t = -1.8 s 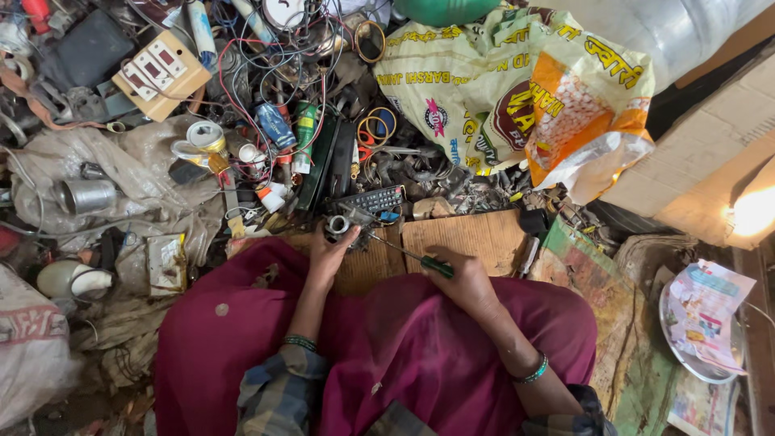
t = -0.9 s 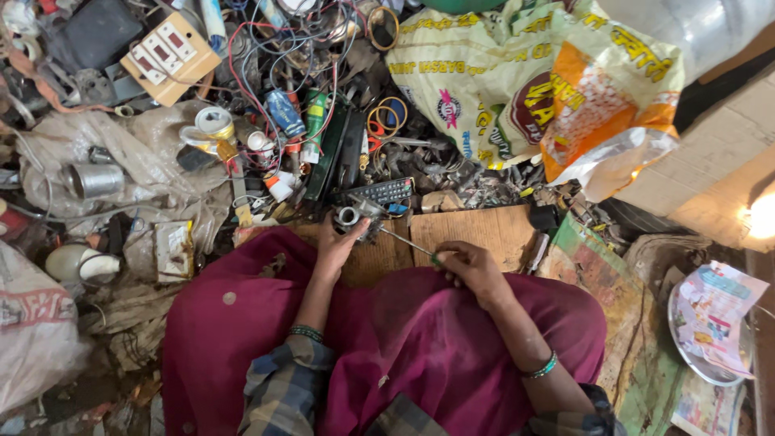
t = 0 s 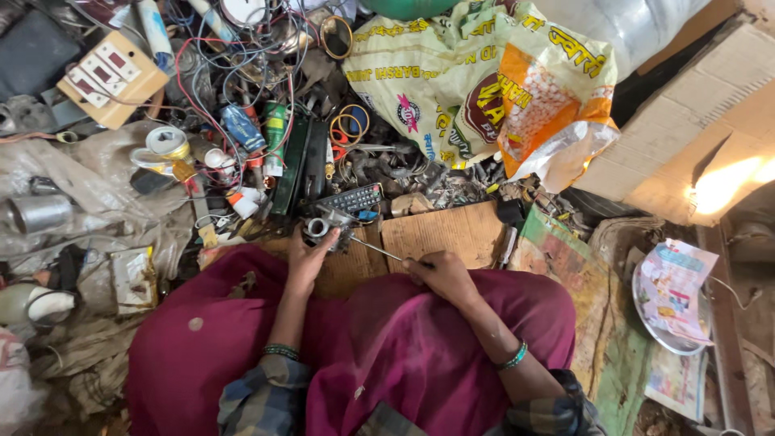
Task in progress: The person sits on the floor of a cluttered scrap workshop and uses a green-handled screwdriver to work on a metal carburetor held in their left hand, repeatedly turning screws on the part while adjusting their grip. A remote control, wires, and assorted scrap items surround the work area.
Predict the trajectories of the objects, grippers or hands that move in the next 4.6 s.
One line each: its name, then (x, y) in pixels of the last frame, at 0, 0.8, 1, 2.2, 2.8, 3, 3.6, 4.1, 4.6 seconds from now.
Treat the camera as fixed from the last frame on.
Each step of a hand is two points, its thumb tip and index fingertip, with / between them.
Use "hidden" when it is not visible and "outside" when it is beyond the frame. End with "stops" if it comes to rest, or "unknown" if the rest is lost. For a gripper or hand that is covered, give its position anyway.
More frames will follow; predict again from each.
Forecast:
right hand: (408, 264)/(416, 273) (410, 262)/(425, 264) (413, 263)/(422, 267) (416, 270)/(421, 253) (418, 260)/(409, 248) (420, 265)/(412, 244) (410, 259)/(415, 266) (412, 266)/(421, 255) (412, 264)/(408, 248)

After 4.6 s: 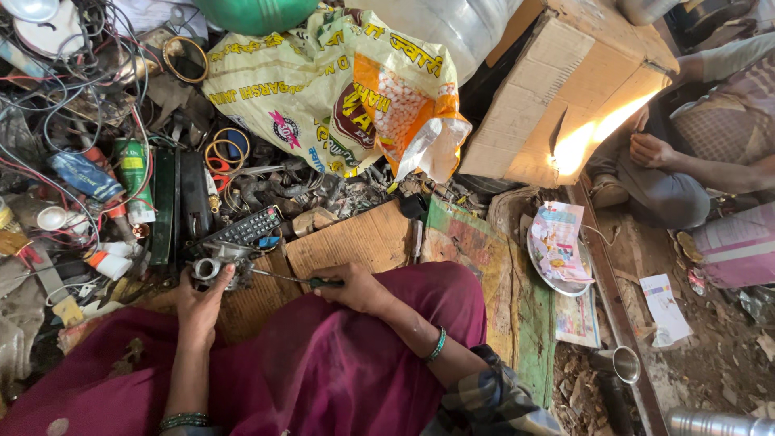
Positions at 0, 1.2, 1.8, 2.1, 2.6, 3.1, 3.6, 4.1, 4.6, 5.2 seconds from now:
right hand: (318, 290)/(311, 273) (321, 280)/(316, 273) (316, 297)/(310, 279) (319, 279)/(312, 284) (313, 296)/(312, 274) (314, 289)/(308, 272) (319, 272)/(311, 274) (315, 292)/(306, 271) (319, 299)/(308, 280) (308, 286)/(322, 289)

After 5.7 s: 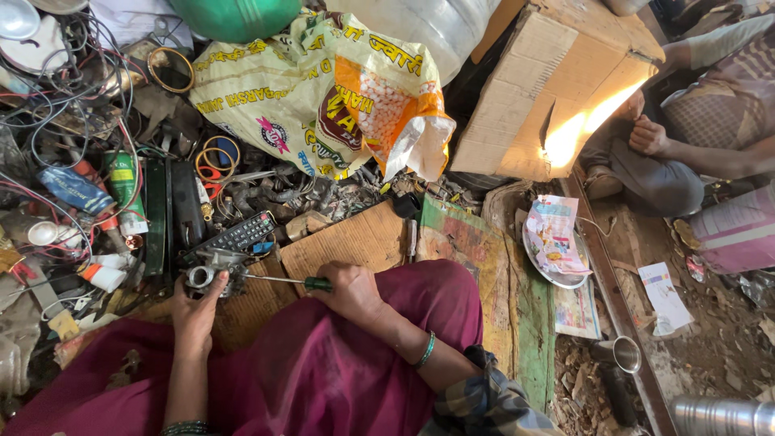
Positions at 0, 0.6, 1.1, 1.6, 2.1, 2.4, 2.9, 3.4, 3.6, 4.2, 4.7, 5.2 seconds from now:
right hand: (308, 294)/(323, 280) (309, 295)/(302, 278) (321, 272)/(310, 273) (316, 292)/(305, 275) (308, 286)/(325, 282) (309, 292)/(324, 281) (313, 290)/(322, 278) (313, 285)/(307, 271) (315, 292)/(310, 273) (308, 292)/(313, 280) (313, 289)/(307, 285) (319, 290)/(307, 275)

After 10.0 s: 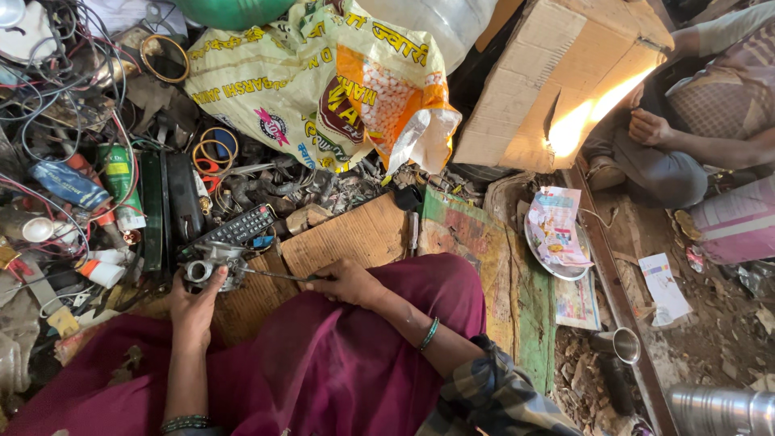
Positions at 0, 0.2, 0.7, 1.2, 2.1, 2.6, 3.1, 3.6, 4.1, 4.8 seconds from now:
right hand: (309, 287)/(311, 287) (309, 291)/(311, 276) (318, 285)/(309, 278) (316, 290)/(305, 284) (308, 292)/(306, 275) (311, 293)/(311, 267) (312, 289)/(304, 271) (318, 271)/(311, 286) (314, 288)/(307, 286) (313, 289)/(307, 287)

